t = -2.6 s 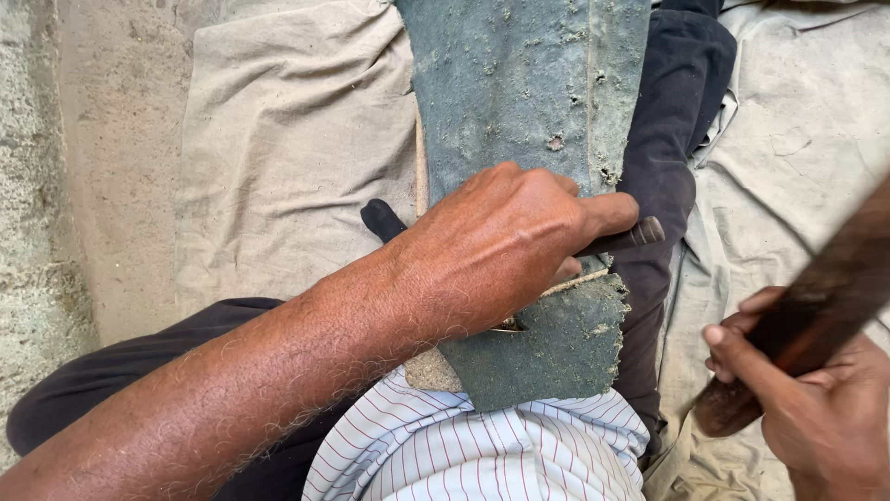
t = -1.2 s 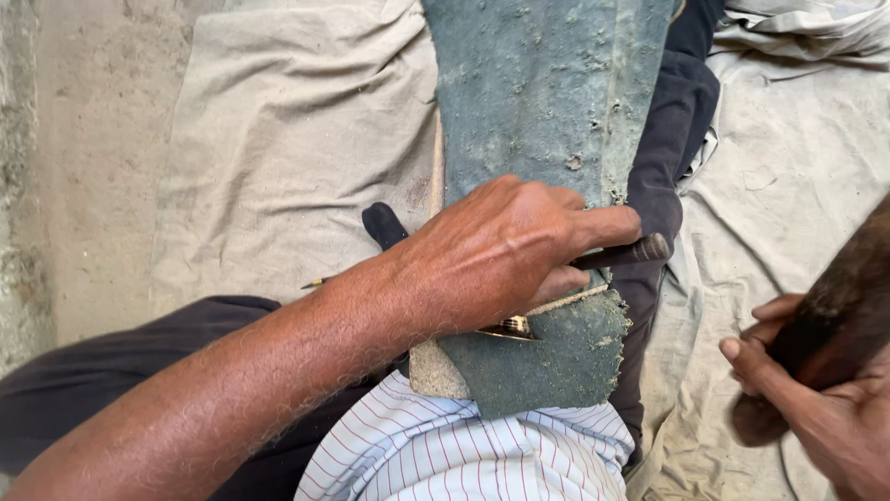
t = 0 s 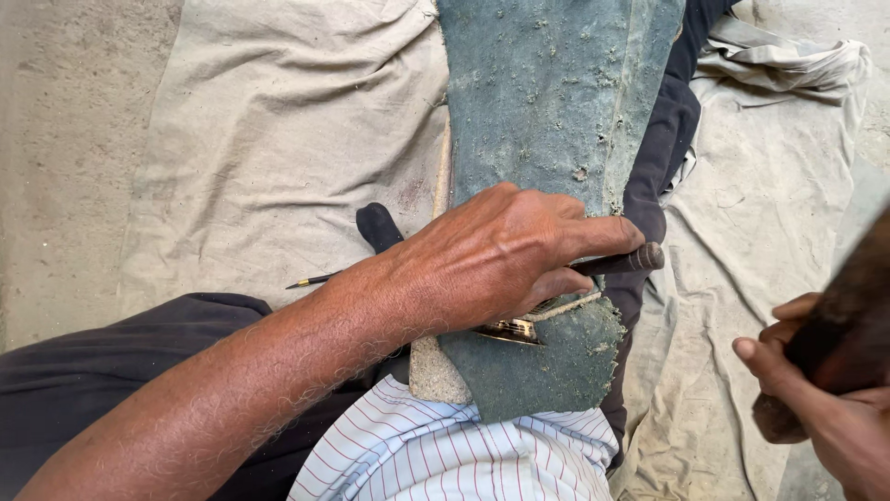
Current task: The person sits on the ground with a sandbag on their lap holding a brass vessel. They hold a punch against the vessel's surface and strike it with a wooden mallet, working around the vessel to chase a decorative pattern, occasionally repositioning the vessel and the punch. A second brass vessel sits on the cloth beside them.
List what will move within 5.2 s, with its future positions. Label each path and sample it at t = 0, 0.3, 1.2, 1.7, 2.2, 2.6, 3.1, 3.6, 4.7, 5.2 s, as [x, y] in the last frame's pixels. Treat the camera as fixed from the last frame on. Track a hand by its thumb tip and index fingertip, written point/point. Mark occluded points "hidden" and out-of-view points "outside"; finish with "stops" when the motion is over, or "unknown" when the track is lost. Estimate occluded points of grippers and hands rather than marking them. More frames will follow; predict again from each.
wooden mallet: [841, 327] [753, 296] [636, 297] [640, 281] [636, 347] [632, 342] [627, 335] [625, 293] [615, 280] [618, 288]
steel punch: [606, 264] [604, 261] [223, 165] outside [145, 301] [294, 437] [222, 355] [222, 136] [349, 223] [329, 238]
slender dark brass vase: hidden hidden hidden hidden outside outside [224, 391] [235, 170] stops
left hand: [582, 296]/[629, 244] [582, 289]/[630, 233] [206, 178]/[218, 164] outside [124, 321]/[151, 303] [268, 493]/[286, 463] [213, 395]/[233, 369] [236, 159]/[234, 127] [334, 225]/[349, 208] [334, 239]/[336, 235]
right hand: [743, 347]/[776, 331] [744, 349]/[781, 331] [610, 334]/[614, 309] [600, 288]/[599, 276] [606, 282]/[594, 277] [607, 292]/[596, 287] [597, 280]/[588, 276] [594, 320]/[594, 301] [592, 306]/[586, 285] [597, 317]/[606, 275]

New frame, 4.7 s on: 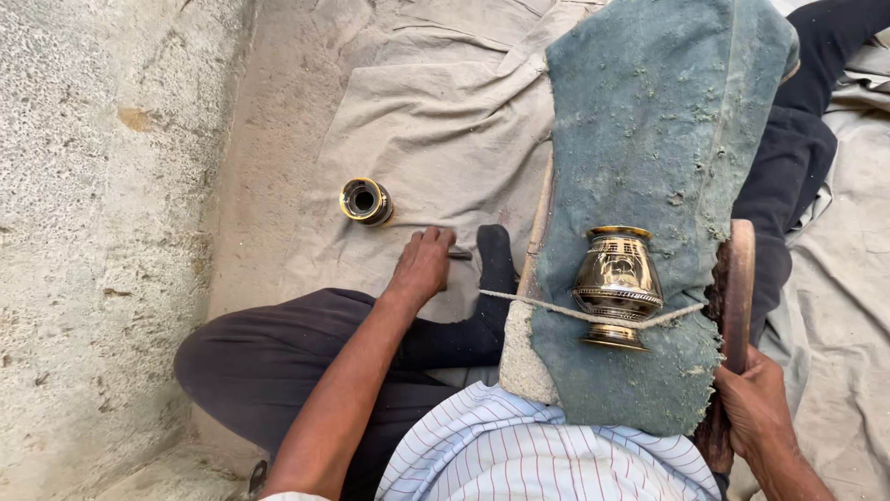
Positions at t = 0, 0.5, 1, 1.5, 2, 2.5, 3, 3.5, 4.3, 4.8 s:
wooden mallet: [733, 334] [736, 343] [770, 370] outside outside outside outside outside [850, 265] [877, 179]
steel punch: [456, 253] [438, 265] [646, 273] [691, 260] [727, 289] [695, 291] [680, 265] [658, 277] [649, 273] [620, 269]
left hand: [444, 254]/[457, 240] [443, 266]/[444, 262] [643, 321]/[651, 274] [673, 310]/[708, 247] [683, 315]/[721, 271] [668, 321]/[693, 280] [671, 304]/[708, 243] [664, 309]/[665, 267] [653, 299]/[659, 254] [636, 298]/[623, 258]
right hand: [703, 359]/[697, 335] [709, 372]/[722, 328] [731, 396]/[742, 364] [800, 429]/[832, 398] [877, 393]/outside outside outside outside outside outside

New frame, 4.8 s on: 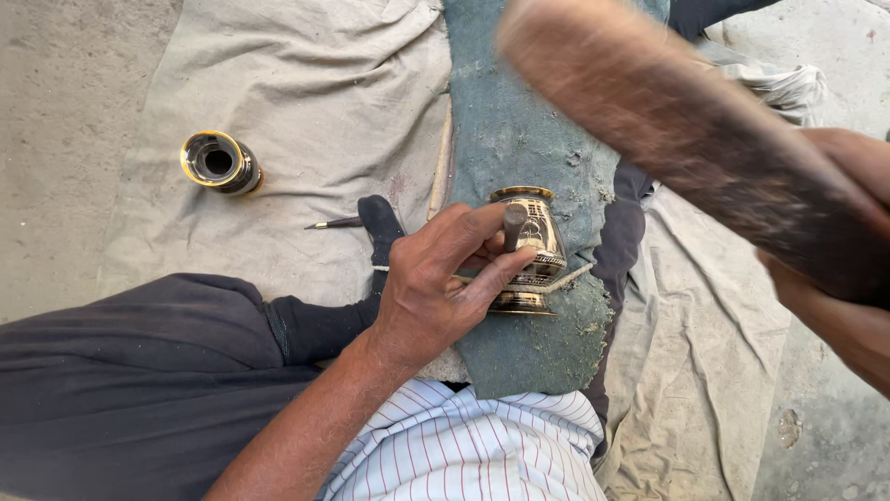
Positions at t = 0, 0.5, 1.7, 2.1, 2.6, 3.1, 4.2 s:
wooden mallet: [709, 146] [616, 243] [693, 327] [702, 304] [714, 384] [671, 301] [727, 266]
steel punch: [512, 231] [466, 155] [612, 272] [604, 266] [583, 259] [577, 230] [585, 254]
left hand: [527, 261]/[515, 220] [496, 157]/[474, 129] [565, 257]/[614, 246] [549, 259]/[592, 247] [557, 283]/[582, 255] [556, 271]/[566, 224] [554, 279]/[578, 246]
right hand: [751, 274]/[746, 224] [568, 316]/[576, 261] [601, 384]/[621, 369] [624, 366]/[645, 375] [649, 363]/[664, 367] [612, 369]/[635, 346] [640, 340]/[672, 315]

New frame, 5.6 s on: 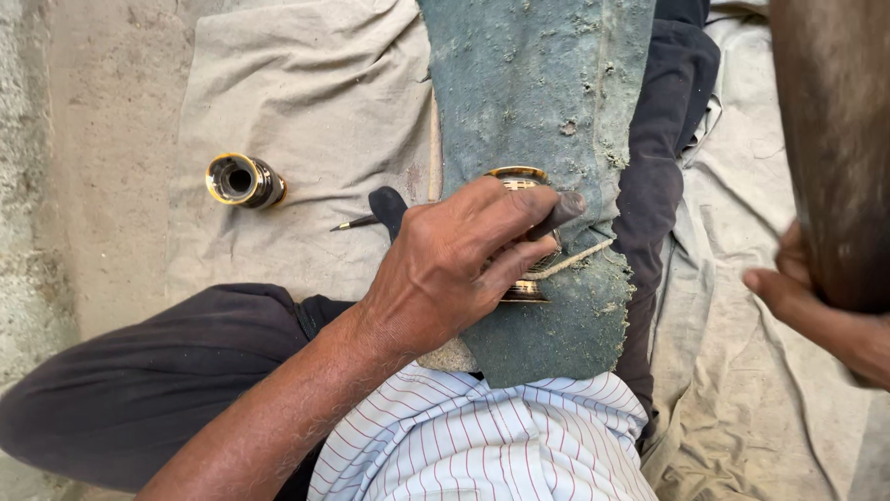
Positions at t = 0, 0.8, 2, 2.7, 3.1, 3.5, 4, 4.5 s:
wooden mallet: [839, 153] [830, 94] [622, 142] [619, 175] [598, 187] [711, 224] [718, 290] [760, 270]
steel punch: [552, 217] [548, 207] [496, 208] [465, 219] [483, 134] [599, 210] [625, 230] [621, 238]
wide engraved brass pot: [523, 237] [523, 237] [523, 237] [523, 237] [523, 240] [521, 282] stops
left hand: [550, 253]/[551, 206] [545, 247]/[547, 198] [517, 240]/[502, 190] [491, 225]/[468, 216] [518, 147]/[501, 112] [579, 251]/[604, 197] [574, 223]/[627, 210] [565, 224]/[605, 216]
right hand: [744, 295]/[775, 278] [796, 240]/[785, 182] [748, 194]/[742, 130] [744, 241]/[740, 175] [565, 296]/[565, 237] [642, 325]/[653, 281] [646, 355]/[664, 331] [674, 347]/[688, 316]

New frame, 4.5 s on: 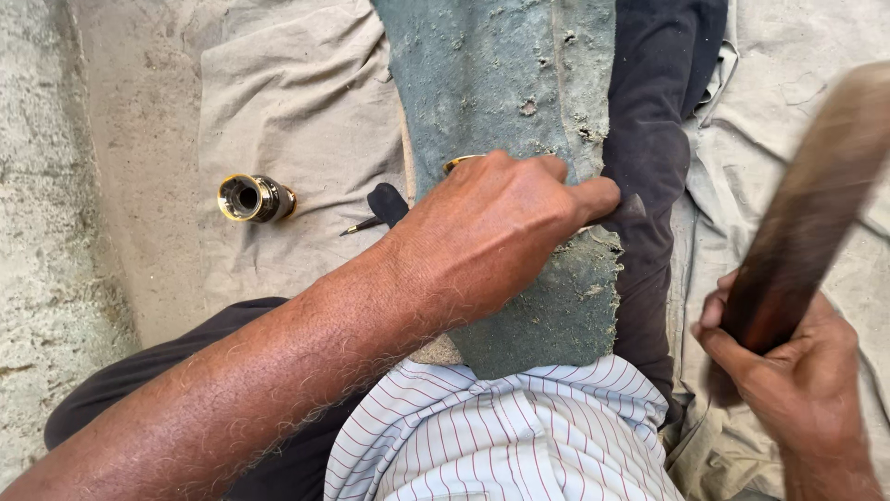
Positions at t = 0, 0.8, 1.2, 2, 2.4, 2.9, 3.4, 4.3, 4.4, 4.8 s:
wooden mallet: [800, 230] [798, 229] [729, 201] [835, 269] [672, 169] [776, 158] [852, 113] [808, 160] [807, 107] outside
steel punch: [612, 212] [580, 189] [597, 203] [556, 183] [570, 205] [553, 206] [554, 180] [526, 194] [516, 188] [532, 183]
left hand: [548, 203]/[594, 190] [556, 227]/[592, 168] [538, 196]/[592, 177] [544, 222]/[563, 176] [548, 234]/[583, 185] [532, 245]/[545, 188] [538, 223]/[564, 151] [526, 229]/[522, 170] [528, 224]/[526, 163] [528, 224]/[536, 155]
right hand: [704, 324]/[717, 288] [692, 318]/[716, 294] [690, 295]/[710, 253] [726, 285]/[749, 265] [704, 250]/[726, 210] [792, 261]/[806, 215] [731, 246]/[768, 206] [818, 243]/[831, 188] [818, 244]/[831, 191] [767, 229]/[778, 178]

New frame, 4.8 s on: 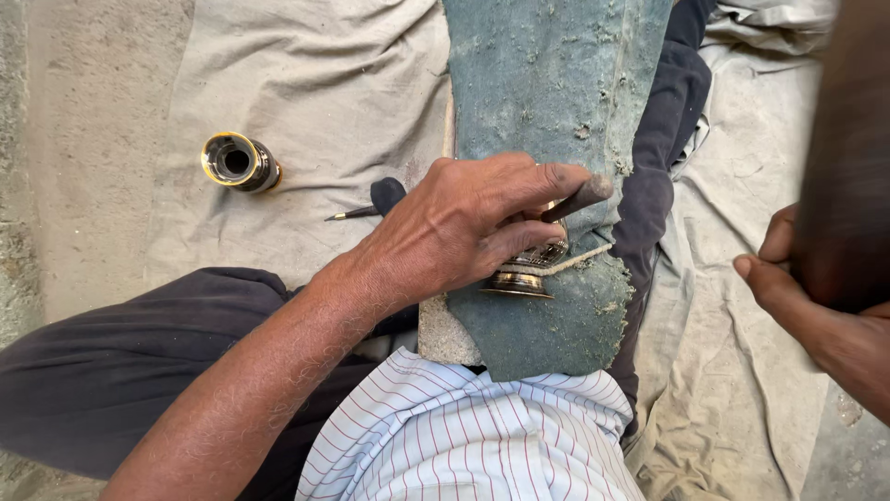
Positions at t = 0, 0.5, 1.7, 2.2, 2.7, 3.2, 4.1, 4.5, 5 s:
wooden mallet: [848, 167] [708, 214] [708, 130] [845, 109] [877, 123] outside outside [724, 230] [618, 218]
steel punch: [572, 203] [543, 213] [521, 208] [527, 201] [527, 189] [534, 207] [563, 202] [559, 213] [503, 115]
left hand: [557, 239]/[583, 179] [546, 243]/[543, 199] [531, 239]/[523, 196] [540, 234]/[532, 180] [543, 233]/[536, 179] [543, 238]/[534, 191] [559, 235]/[563, 186] [554, 236]/[557, 200] [534, 137]/[519, 101]
right hand: [729, 275]/[741, 236] [743, 273]/[746, 207] [765, 236]/[736, 138] [783, 213]/[809, 173] [794, 273]/[836, 271] [807, 268]/[845, 274] [795, 279]/[828, 253] [763, 292]/[792, 219] [575, 281]/[576, 222]

